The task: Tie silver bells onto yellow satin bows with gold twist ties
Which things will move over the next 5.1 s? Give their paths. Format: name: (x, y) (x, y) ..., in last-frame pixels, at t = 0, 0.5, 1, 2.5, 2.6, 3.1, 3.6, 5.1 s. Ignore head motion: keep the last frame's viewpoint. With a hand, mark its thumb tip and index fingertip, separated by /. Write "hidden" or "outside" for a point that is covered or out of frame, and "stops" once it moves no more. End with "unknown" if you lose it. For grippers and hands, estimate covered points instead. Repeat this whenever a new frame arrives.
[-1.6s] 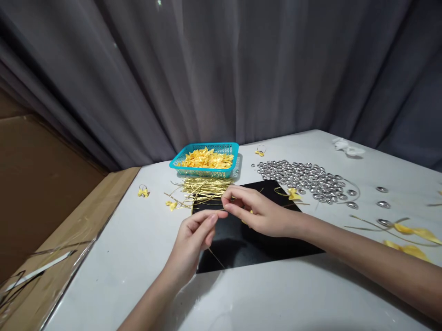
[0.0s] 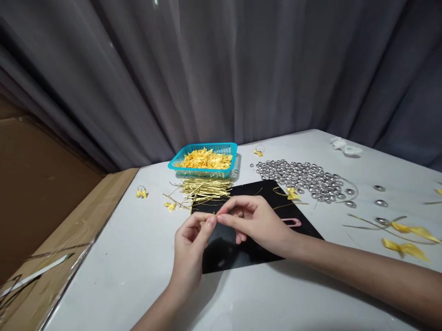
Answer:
right hand: (213, 220)/(220, 220) (214, 218)/(219, 220) (214, 218)/(219, 219) (216, 217)/(220, 220) (216, 216)/(220, 219) (217, 218)/(221, 221) (216, 219)/(220, 221) (224, 219)/(217, 221)

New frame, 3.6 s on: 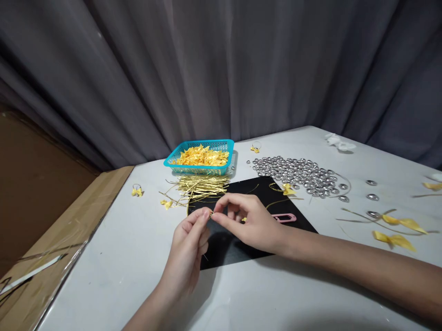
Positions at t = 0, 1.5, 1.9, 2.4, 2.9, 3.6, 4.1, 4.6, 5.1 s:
thin gold twist tie: (211, 214) (212, 214) (211, 214) (213, 211) (215, 211) (219, 206) (223, 197) (233, 213) (231, 206)
left hand: (213, 208)/(208, 222) (215, 212)/(212, 224) (213, 210)/(208, 224) (214, 208)/(214, 217) (213, 208)/(213, 216) (219, 212)/(217, 221) (217, 209)/(220, 219) (207, 221)/(212, 224) (209, 216)/(212, 216)
right hand: (212, 216)/(217, 217) (220, 215)/(213, 217) (220, 217)/(215, 218) (221, 215)/(216, 218) (224, 210)/(222, 219) (228, 202)/(228, 209) (239, 183)/(240, 187) (263, 205)/(266, 208) (255, 195)/(252, 195)

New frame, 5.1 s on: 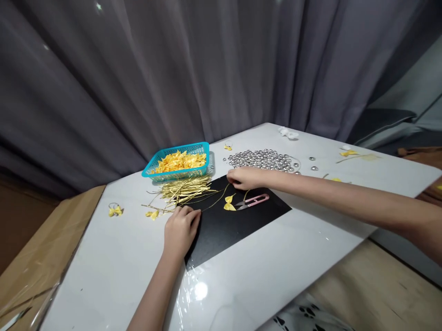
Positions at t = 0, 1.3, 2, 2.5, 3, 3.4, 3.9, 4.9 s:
yellow satin bow: (229, 203) (223, 213) (219, 209) (221, 208) (221, 205) (215, 208) (224, 212) (222, 215)
thin gold twist tie: (217, 200) (222, 191) stops
left hand: (198, 213)/(201, 213) (218, 211)/(216, 216) (220, 210)/(218, 212) (220, 210)/(221, 214) (218, 210)/(219, 216) (212, 207)/(212, 213) (220, 210)/(221, 216) (217, 210)/(217, 215)
right hand: (235, 186)/(232, 187) (223, 207)/(227, 210) (223, 209)/(222, 210) (220, 208)/(222, 207) (218, 213)/(221, 216) (222, 213)/(225, 211) (216, 216)/(223, 220) (224, 208)/(225, 209)

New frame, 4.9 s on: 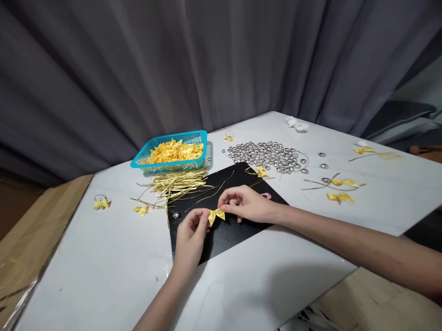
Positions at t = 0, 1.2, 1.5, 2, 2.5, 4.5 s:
yellow satin bow: (216, 215) (211, 219) (211, 219) (211, 219) (211, 219) (197, 208)
left hand: (210, 211)/(211, 215) (172, 215)/(172, 213) (174, 214)/(176, 214) (176, 214)/(176, 212) (188, 216)/(192, 209) (197, 213)/(197, 210)
right hand: (219, 208)/(221, 209) (201, 201)/(198, 200) (201, 201)/(199, 201) (192, 200)/(189, 199) (204, 207)/(198, 207) outside

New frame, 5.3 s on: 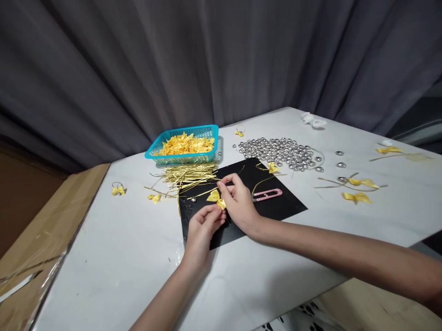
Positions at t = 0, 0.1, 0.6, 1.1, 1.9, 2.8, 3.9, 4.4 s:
yellow satin bow: (217, 199) (219, 201) (224, 206) (224, 213) (212, 207) stops
thin bare wire: hidden hidden hidden hidden (218, 180) (218, 201) stops
left hand: (226, 206)/(223, 209) (228, 207)/(226, 211) (225, 207)/(210, 191) (235, 217)/(222, 206) (220, 210)/(212, 201) (220, 209)/(210, 196) (222, 212)/(214, 195) (220, 210)/(214, 195)
right hand: (218, 183)/(222, 187) (218, 180)/(222, 184) (213, 188)/(218, 189) (214, 190)/(218, 191) (234, 187)/(226, 187) (227, 203)/(223, 203) (233, 206)/(225, 209) (233, 205)/(225, 208)

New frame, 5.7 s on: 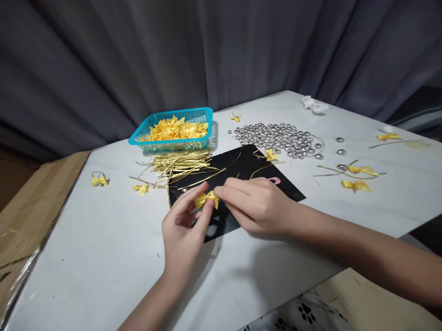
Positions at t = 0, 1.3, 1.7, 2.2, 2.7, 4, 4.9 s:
left hand: (215, 201)/(208, 183) (215, 203)/(207, 187) (214, 203)/(209, 188) (214, 203)/(211, 188) (214, 203)/(213, 189) (211, 196)/(207, 196) (209, 199)/(204, 204)

